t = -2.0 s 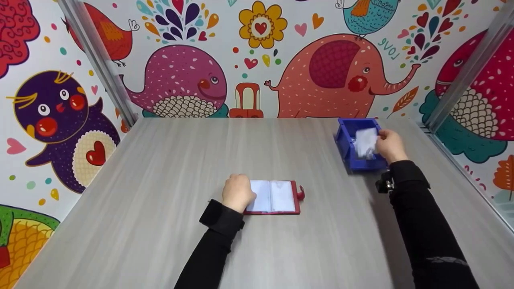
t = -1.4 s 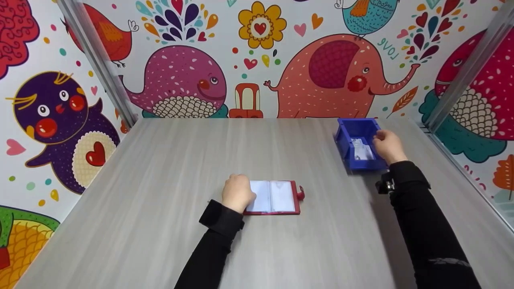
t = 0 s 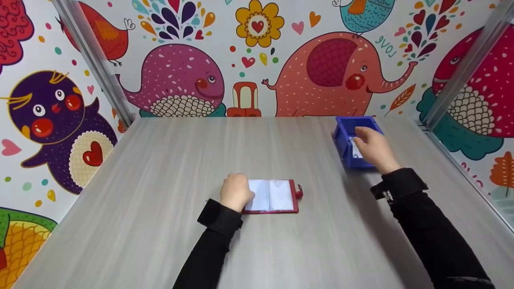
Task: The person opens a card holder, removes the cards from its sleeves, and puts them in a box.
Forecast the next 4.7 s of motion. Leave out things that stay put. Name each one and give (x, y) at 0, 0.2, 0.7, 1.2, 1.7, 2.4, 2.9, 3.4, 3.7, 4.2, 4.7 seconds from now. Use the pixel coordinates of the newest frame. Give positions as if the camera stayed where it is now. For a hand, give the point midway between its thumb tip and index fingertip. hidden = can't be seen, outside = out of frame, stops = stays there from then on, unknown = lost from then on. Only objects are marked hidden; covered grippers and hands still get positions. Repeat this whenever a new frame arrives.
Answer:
right hand: (355, 137) (348, 140) (331, 153) (308, 170) (298, 181) (290, 191) (292, 197) (291, 196) (290, 198) (286, 199) (283, 200)

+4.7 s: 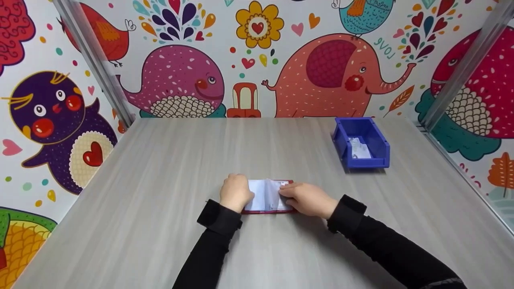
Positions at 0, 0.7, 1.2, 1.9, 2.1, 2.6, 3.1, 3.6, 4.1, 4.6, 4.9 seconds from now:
left hand: (248, 194) (255, 202) (266, 208) (266, 205) (266, 205) (267, 206) (261, 201) (252, 195) (247, 197) stops

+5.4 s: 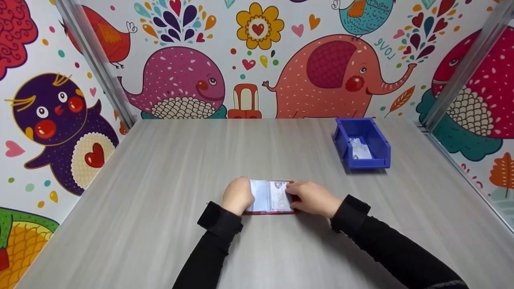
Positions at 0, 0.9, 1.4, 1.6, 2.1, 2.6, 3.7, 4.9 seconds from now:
left hand: (248, 198) (247, 198) (248, 195) (255, 193) (269, 194) (268, 197) stops

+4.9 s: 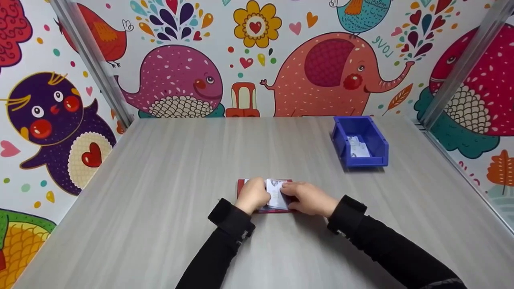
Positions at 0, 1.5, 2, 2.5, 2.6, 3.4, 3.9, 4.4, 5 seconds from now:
white printed card: (275, 194) (274, 193) (273, 194) (272, 194) (272, 193) (266, 193) (263, 192) (259, 190) (257, 181)
left hand: (264, 199) (262, 198) (262, 197) (261, 198) (261, 198) (255, 198) (252, 196) (248, 195) (247, 187)

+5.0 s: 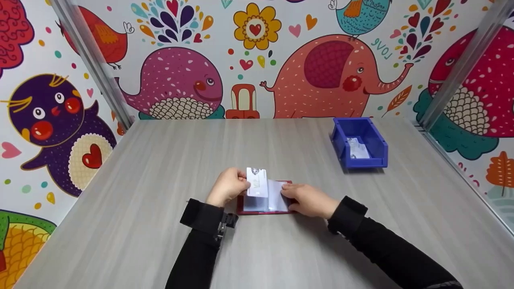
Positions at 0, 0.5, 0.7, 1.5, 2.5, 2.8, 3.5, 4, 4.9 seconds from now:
white printed card: (257, 182) (258, 178) (259, 177) (261, 178) (275, 182) (276, 182) (277, 183) (276, 182) (282, 178)
left hand: (247, 188) (247, 182) (248, 181) (251, 182) (264, 186) (266, 187) (266, 187) (267, 187) (260, 180)
right hand: (284, 203) (286, 203) (286, 202) (288, 192) (282, 186) (283, 186) (284, 185) (284, 184) (291, 181)

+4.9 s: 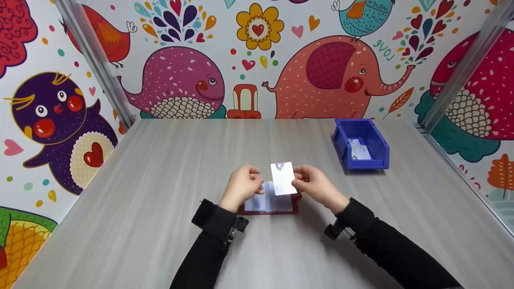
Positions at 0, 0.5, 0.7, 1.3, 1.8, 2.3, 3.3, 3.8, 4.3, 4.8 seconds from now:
white printed card: (284, 178) (290, 176) (295, 174) (317, 168) (336, 162) (352, 149) (366, 139) (368, 138) (364, 144) (360, 151)
left hand: (261, 180) (250, 183) (248, 187) (244, 194) (245, 198) stops
right hand: (292, 181) (299, 178) (304, 176) (325, 170) (343, 165) (360, 152) (376, 142) (378, 142) unknown

